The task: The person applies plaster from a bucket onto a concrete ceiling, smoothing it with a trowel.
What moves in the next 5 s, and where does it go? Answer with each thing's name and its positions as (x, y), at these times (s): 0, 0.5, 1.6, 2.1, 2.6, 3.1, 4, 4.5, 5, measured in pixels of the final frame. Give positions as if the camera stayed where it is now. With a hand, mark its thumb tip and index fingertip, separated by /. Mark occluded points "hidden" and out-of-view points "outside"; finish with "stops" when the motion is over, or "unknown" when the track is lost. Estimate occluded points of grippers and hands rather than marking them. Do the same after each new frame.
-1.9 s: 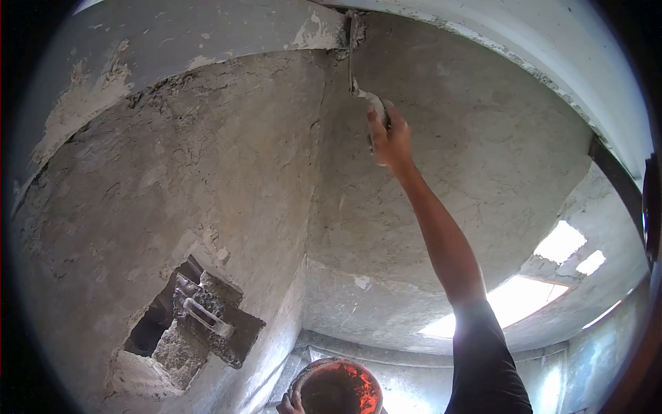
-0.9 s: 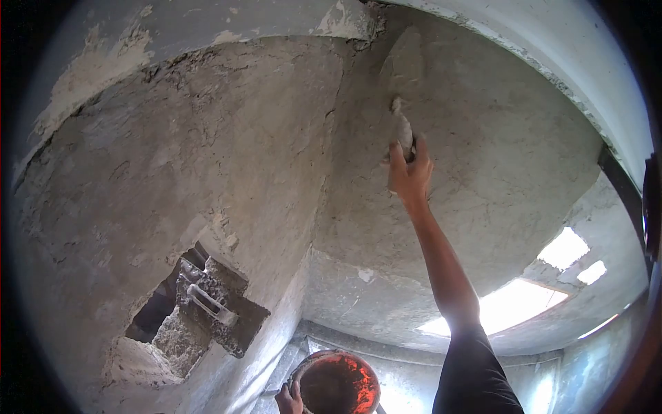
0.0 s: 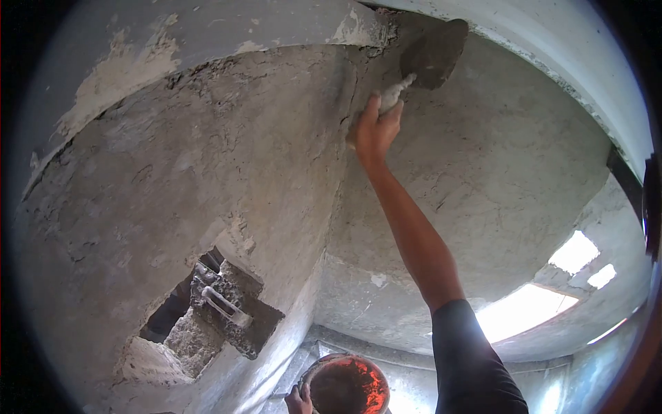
pointed metal trowel: (420, 70) (399, 75) (417, 78) (409, 80) (403, 80) (405, 79) (426, 408) (411, 404) (402, 392)
orange plaster bucket: (343, 391) (344, 391) (344, 391) (344, 390) (344, 391) (345, 391) (351, 396) (357, 398) (355, 404)
left hand: (307, 386)/(301, 385) (307, 386)/(303, 385) (305, 387)/(302, 386) (306, 386)/(302, 385) (306, 385)/(303, 385) (305, 385)/(300, 386) (316, 390)/(309, 394) (324, 394)/(315, 396) (322, 403)/(314, 405)
right hand: (378, 93)/(386, 97) (378, 109)/(390, 112) (384, 112)/(398, 115) (384, 113)/(398, 116) (383, 114)/(397, 118) (386, 118)/(399, 121) outside outside (412, 408)/(417, 402)

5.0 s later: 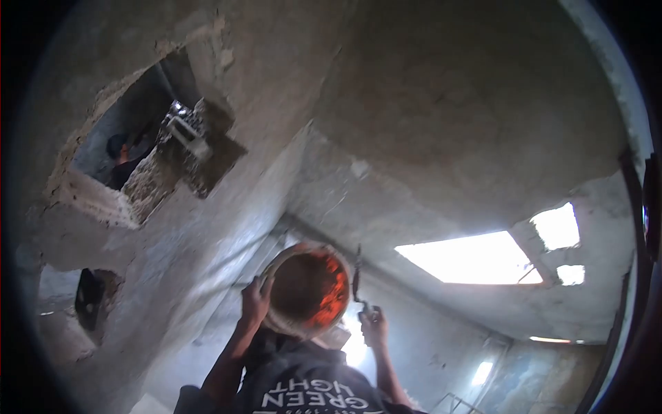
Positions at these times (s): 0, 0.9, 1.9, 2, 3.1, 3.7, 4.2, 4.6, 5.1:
pointed metal trowel: (357, 292) outside outside outside (359, 254) (320, 315) (315, 315) (306, 311) (310, 315)
orange plaster bucket: (305, 290) (291, 278) (292, 278) (292, 278) (297, 280) (320, 299) (322, 302) (319, 300) (318, 298)
left hand: (272, 280)/(263, 282) (256, 268)/(251, 272) (257, 266)/(253, 272) (258, 267)/(253, 272) (265, 269)/(260, 273) (291, 280)/(279, 282) (294, 283)/(283, 283) (289, 282)/(278, 280) (284, 282)/(274, 279)
right hand: (363, 313)/(370, 308) (497, 8)/outside (473, 36)/(476, 12) (479, 34)/(482, 12) (377, 275)/(384, 267) (340, 325)/(336, 318) (329, 333)/(325, 324) (322, 328)/(322, 323) (325, 335)/(324, 329)

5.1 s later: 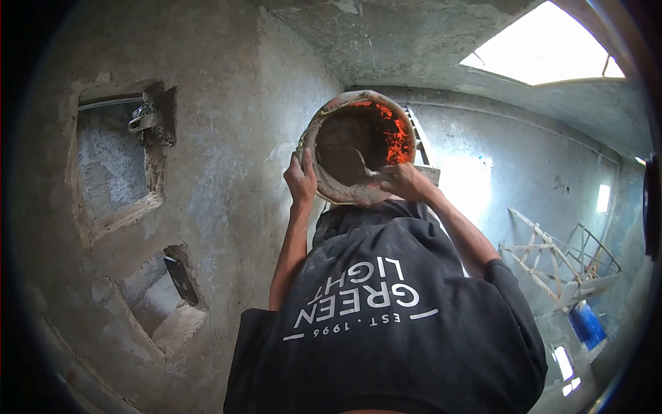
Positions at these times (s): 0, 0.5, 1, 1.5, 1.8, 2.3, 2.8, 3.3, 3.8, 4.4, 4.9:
pointed metal trowel: (357, 170) (357, 96) hidden hidden hidden hidden hidden hidden hidden hidden hidden
orange plaster bucket: (358, 147) (337, 143) (321, 144) (318, 140) stops
left hand: (308, 151)/(304, 154) (288, 155)/(289, 161) (283, 156)/(286, 162) (282, 151)/(285, 158) (282, 149)/(284, 156) (284, 150)/(286, 157) (281, 148)/(285, 156) stops
right hand: (384, 186)/(382, 179) (391, 137)/(385, 111) unknown

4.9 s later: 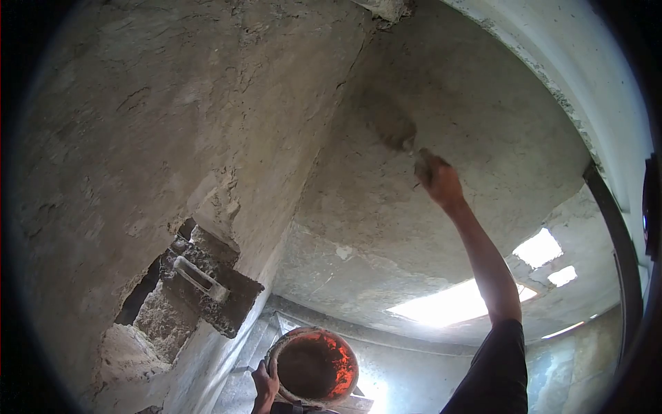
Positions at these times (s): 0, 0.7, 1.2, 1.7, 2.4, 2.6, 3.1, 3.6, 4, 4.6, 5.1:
pointed metal trowel: (402, 138) (359, 295) (355, 392) (343, 394) (328, 393) (343, 395) (384, 308) (422, 115) (411, 139) (404, 139) (388, 148)
orange plaster bucket: (314, 368) (316, 368) (338, 376) (350, 385) (348, 386) (339, 381) (315, 372) (309, 368) stops
right hand: (420, 168)/(425, 148) (377, 317)/(383, 304) (373, 400)/(373, 393) (357, 398)/(350, 394) (347, 403)/(343, 399) (364, 408)/(359, 402) (399, 330)/(395, 319) (435, 158)/(441, 138) (426, 174)/(431, 152) (425, 172)/(427, 149) (408, 175)/(409, 152)

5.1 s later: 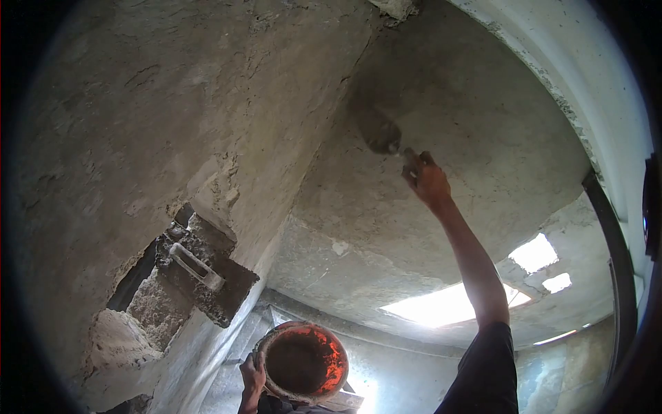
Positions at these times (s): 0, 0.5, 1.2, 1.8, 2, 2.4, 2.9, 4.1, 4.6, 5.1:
pointed metal trowel: (389, 144) (404, 124) (383, 166) (386, 174) (426, 120) (394, 137) (432, 80) (421, 98) (358, 360) (344, 377)
orange plaster bucket: (301, 362) (301, 362) (301, 363) (301, 362) (301, 361) (302, 361) (301, 362) (300, 363) (307, 362) (336, 377)
left hand: (261, 354)/(258, 360) (262, 353)/(258, 358) (261, 354)/(258, 359) (261, 353)/(257, 356) (262, 354)/(258, 357) (262, 353)/(258, 356) (261, 354)/(258, 359) (261, 354)/(257, 359) (276, 359)/(266, 356) (315, 363)/(300, 361)
right hand: (408, 172)/(410, 149) (422, 159)/(424, 136) (408, 188)/(406, 165) (408, 198)/(407, 174) (437, 160)/(443, 139) (413, 170)/(415, 149) (436, 120)/(445, 100) (425, 143)/(435, 124) (370, 381)/(378, 374) (367, 385)/(364, 380)

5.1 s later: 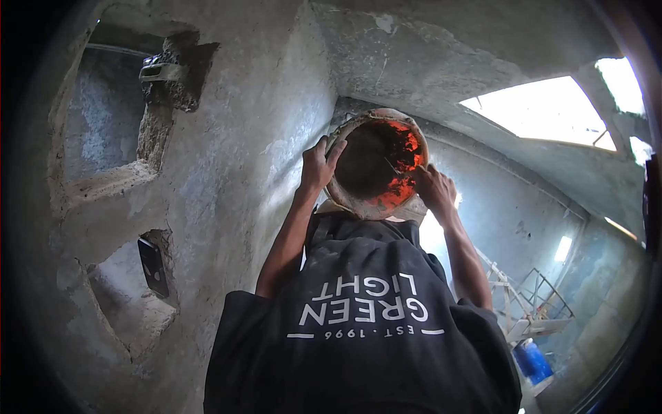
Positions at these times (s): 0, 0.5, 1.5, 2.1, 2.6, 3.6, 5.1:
pointed metal trowel: (393, 168) (383, 184) (395, 144) hidden hidden hidden hidden
orange plaster bucket: (375, 164) (387, 172) (355, 150) (341, 148) stops
left hand: (344, 144)/(330, 146) (365, 150)/(350, 149) (302, 144)/(297, 142) (292, 148)/(292, 159) (293, 147)/(294, 153) (287, 141)/(287, 152) (291, 143)/(293, 154)
right hand: (420, 181)/(418, 174) (409, 193)/(408, 190) (418, 177)/(416, 155) unknown

